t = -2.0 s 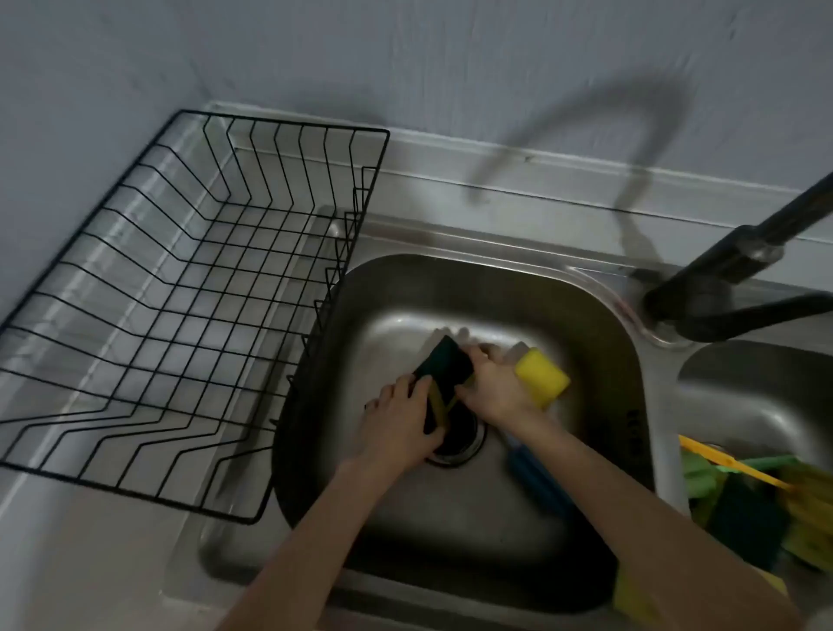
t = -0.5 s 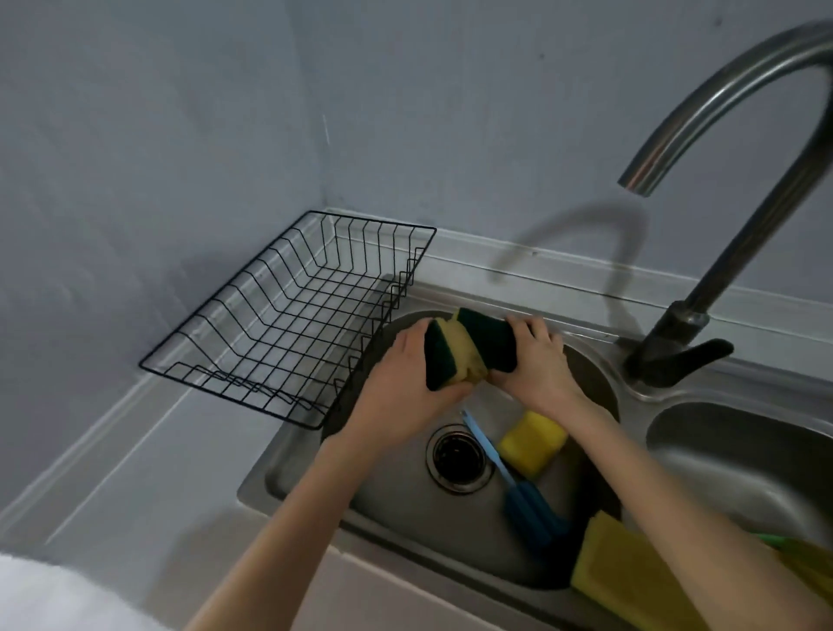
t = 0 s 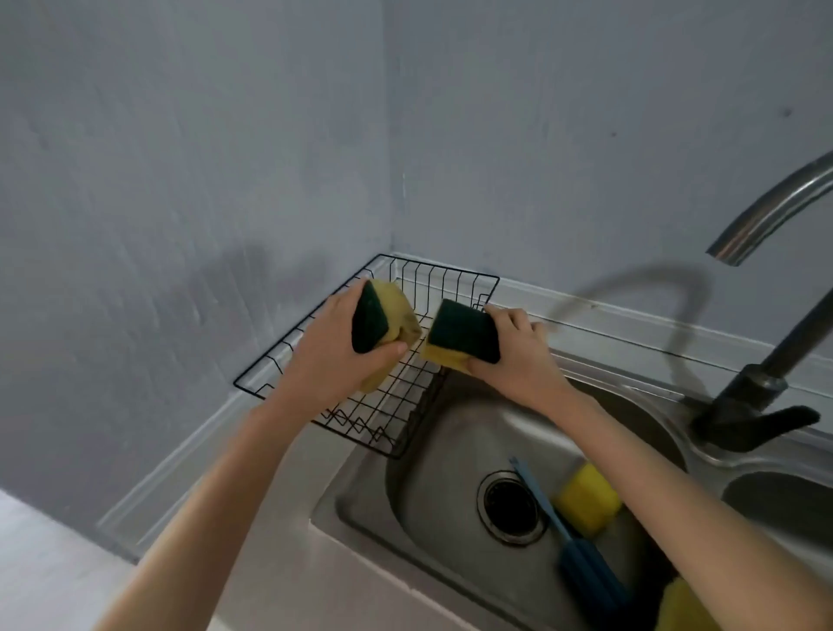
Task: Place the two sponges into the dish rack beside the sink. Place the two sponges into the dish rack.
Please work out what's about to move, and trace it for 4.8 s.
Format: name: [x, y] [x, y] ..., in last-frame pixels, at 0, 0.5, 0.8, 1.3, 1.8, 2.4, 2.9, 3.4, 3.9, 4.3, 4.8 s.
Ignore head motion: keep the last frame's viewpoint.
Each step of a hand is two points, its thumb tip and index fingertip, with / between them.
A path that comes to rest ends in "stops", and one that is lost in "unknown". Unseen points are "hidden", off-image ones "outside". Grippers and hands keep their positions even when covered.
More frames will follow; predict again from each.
worn yellow and green sponge: [384, 325] [355, 322] [376, 330] [375, 345] [392, 328] [398, 317] [400, 315] [385, 306] stops
yellow and green sponge: [462, 336] [406, 301] [399, 297] [390, 304] [402, 295] [409, 289] stops
yellow and green sponge: [685, 609] [685, 609] [685, 609] [685, 609] [685, 609] [685, 609] [685, 609] [685, 609] [685, 609] [685, 609] outside
left hand: [408, 339]/[375, 271] [356, 341]/[355, 279] [374, 338]/[380, 287] [374, 350]/[398, 313] [386, 329]/[407, 298] [396, 317]/[417, 293] [402, 323]/[416, 292] [413, 315]/[422, 273] [522, 411]/[533, 350] [660, 558]/[655, 479] outside/[668, 548]
right hand: [464, 357]/[481, 299] [397, 313]/[419, 276] [391, 306]/[413, 276] [385, 304]/[405, 282] [398, 297]/[417, 276] [410, 290]/[422, 273] [413, 286]/[423, 274] [442, 296]/[453, 273] [553, 388]/[561, 352] [695, 495]/[690, 447] [777, 576]/[762, 525]

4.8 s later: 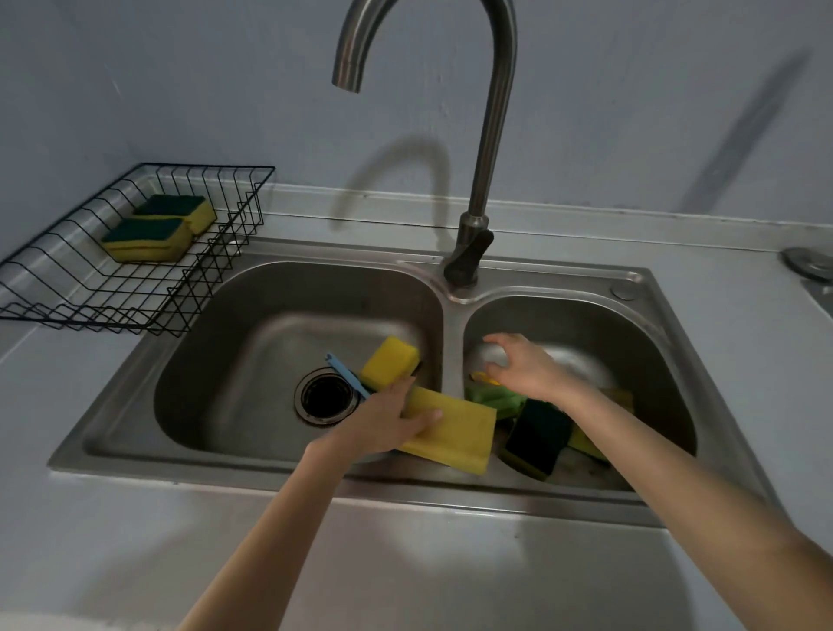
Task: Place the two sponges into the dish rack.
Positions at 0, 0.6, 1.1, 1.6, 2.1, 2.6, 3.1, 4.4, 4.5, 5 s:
yellow and green sponge: [448, 429] [441, 388] [441, 391] [441, 392] [434, 381] [364, 332] [139, 279] outside stops
yellow and dark green sponge: [536, 438] [529, 447] [526, 454] [536, 453] [544, 424] [460, 338] [266, 262] [118, 249] [116, 255] [124, 260]
left hand: [441, 410]/[416, 372] [433, 359]/[411, 349] [430, 364]/[406, 357] [431, 367]/[406, 360] [418, 361]/[397, 349] [337, 316]/[327, 308] [94, 251]/[96, 238] outside outside outside
right hand: [483, 362]/[481, 333] [504, 419]/[528, 379] [506, 420]/[540, 391] [504, 442]/[534, 402] [514, 420]/[555, 387] [454, 350]/[484, 299] [266, 270]/[308, 221] [132, 278]/[132, 241] [124, 276]/[129, 242] [92, 232]/[124, 241]

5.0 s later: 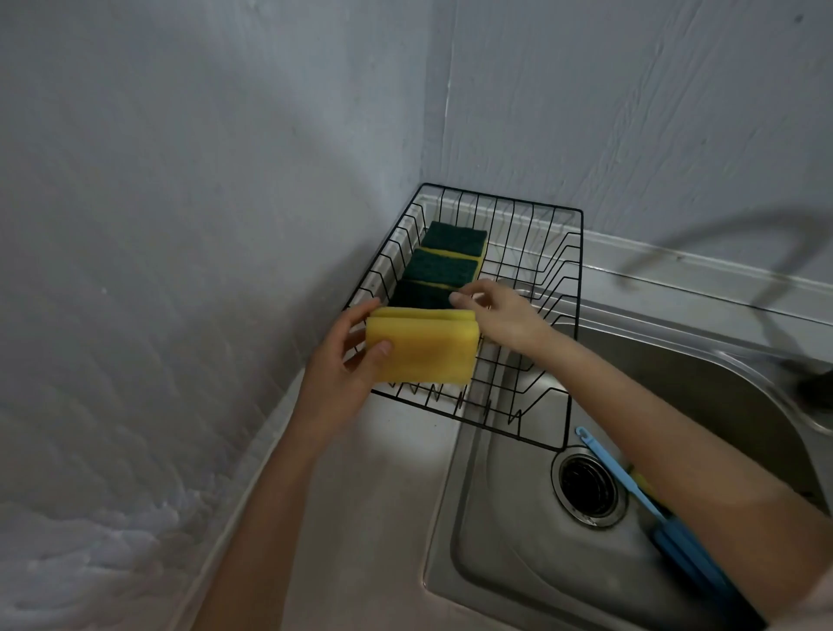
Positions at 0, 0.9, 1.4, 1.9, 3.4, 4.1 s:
bright yellow and green sponge: [640, 483] [640, 483] [640, 483] [640, 483] [640, 483] [671, 460]
left hand: [387, 337]/[383, 291] [407, 351]/[405, 333] [416, 345]/[410, 354] [417, 345]/[413, 342] outside/[814, 468] [750, 508]/[702, 443]
right hand: [451, 292]/[454, 294] [434, 347]/[443, 333] [430, 348]/[450, 334] [430, 352]/[448, 336] outside outside

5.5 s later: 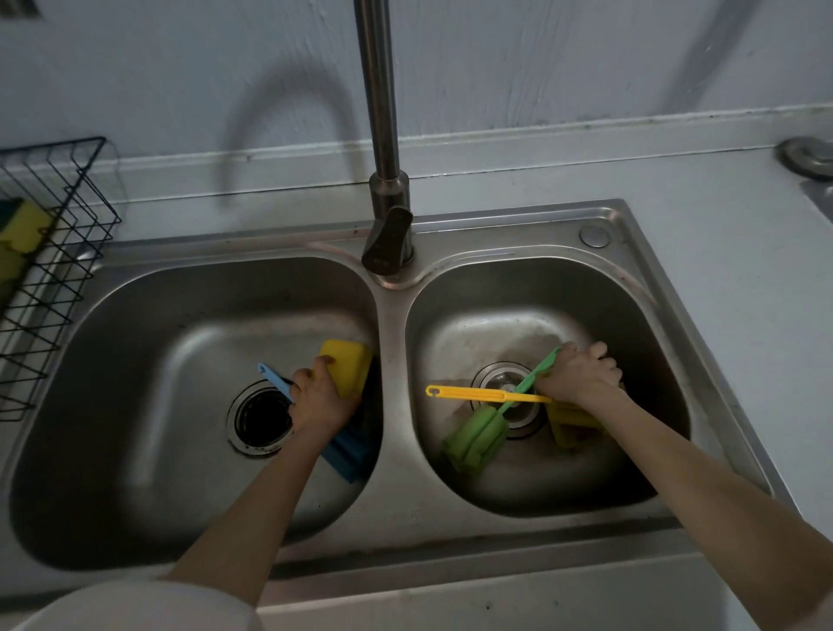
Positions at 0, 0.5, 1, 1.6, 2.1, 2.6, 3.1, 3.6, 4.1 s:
bright yellow and green sponge: [345, 368] [320, 340] [268, 331] outside outside outside outside outside outside
yellow and green sponge: [586, 397] [542, 340] [362, 356] outside outside outside outside outside outside
left hand: [357, 393]/[327, 360] [330, 373]/[295, 334] [242, 368]/[218, 316] outside outside outside outside outside outside
right hand: [537, 371]/[573, 348] [519, 322]/[559, 282] [381, 322]/[403, 268] [57, 309]/[90, 243] outside outside outside outside outside

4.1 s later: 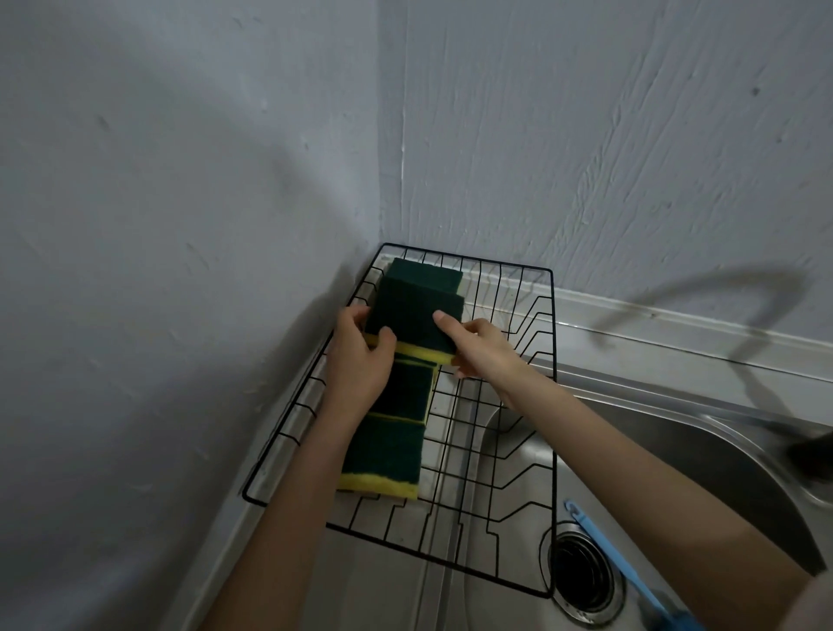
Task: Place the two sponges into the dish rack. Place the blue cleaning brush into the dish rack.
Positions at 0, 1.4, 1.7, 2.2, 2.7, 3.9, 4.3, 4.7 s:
bright yellow and green sponge: [414, 321] [406, 326] [396, 321] stops
blue sponge cleaning brush: [640, 585] [640, 585] [640, 585] [640, 585] [640, 585] [684, 521] [657, 445] [562, 356]
left hand: [390, 324]/[373, 304] [393, 336]/[377, 302] [473, 373]/[468, 332] [706, 515]/[692, 483] outside [765, 601]/[702, 545] [722, 542]/[664, 445] [543, 407]/[523, 340]
right hand: [436, 311]/[445, 337] [449, 312]/[469, 309] [525, 356]/[535, 329] [714, 516]/[705, 471] [685, 584]/[668, 552] [746, 508]/[742, 524] [813, 403]/[828, 428] [721, 301]/[716, 315]

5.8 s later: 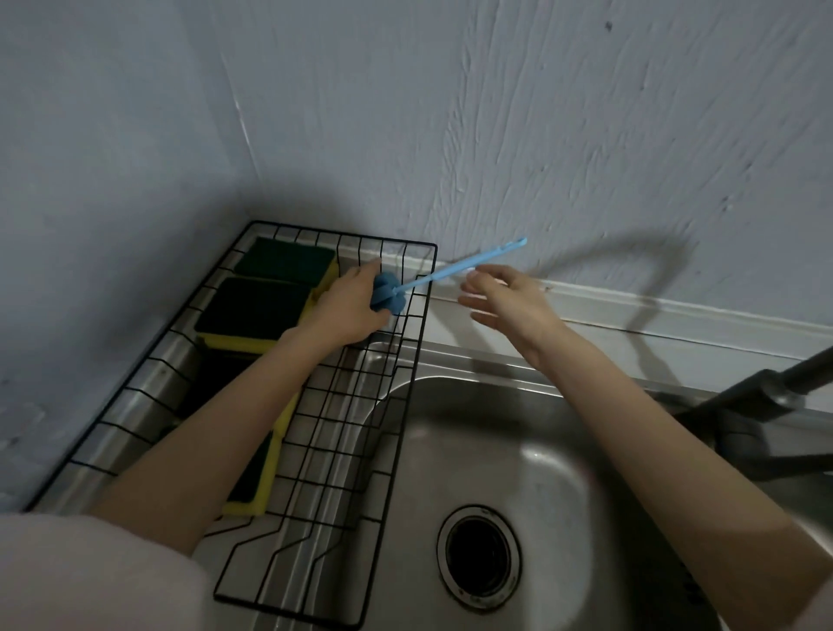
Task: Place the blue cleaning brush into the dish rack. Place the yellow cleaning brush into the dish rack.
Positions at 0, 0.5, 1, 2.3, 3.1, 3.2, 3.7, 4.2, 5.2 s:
yellow sponge cleaning brush: outside outside outside outside outside outside outside [548, 610] [404, 330]
left hand: [388, 310]/[381, 262] [463, 346]/[463, 310] outside/[776, 559] outside outside outside outside/[721, 609] [474, 608]/[454, 498] [368, 344]/[370, 306]
right hand: [468, 273]/[466, 270] [557, 376]/[540, 343] outside/[794, 547] [801, 630]/[789, 621] outside outside outside [647, 447]/[653, 483] [486, 301]/[473, 297]

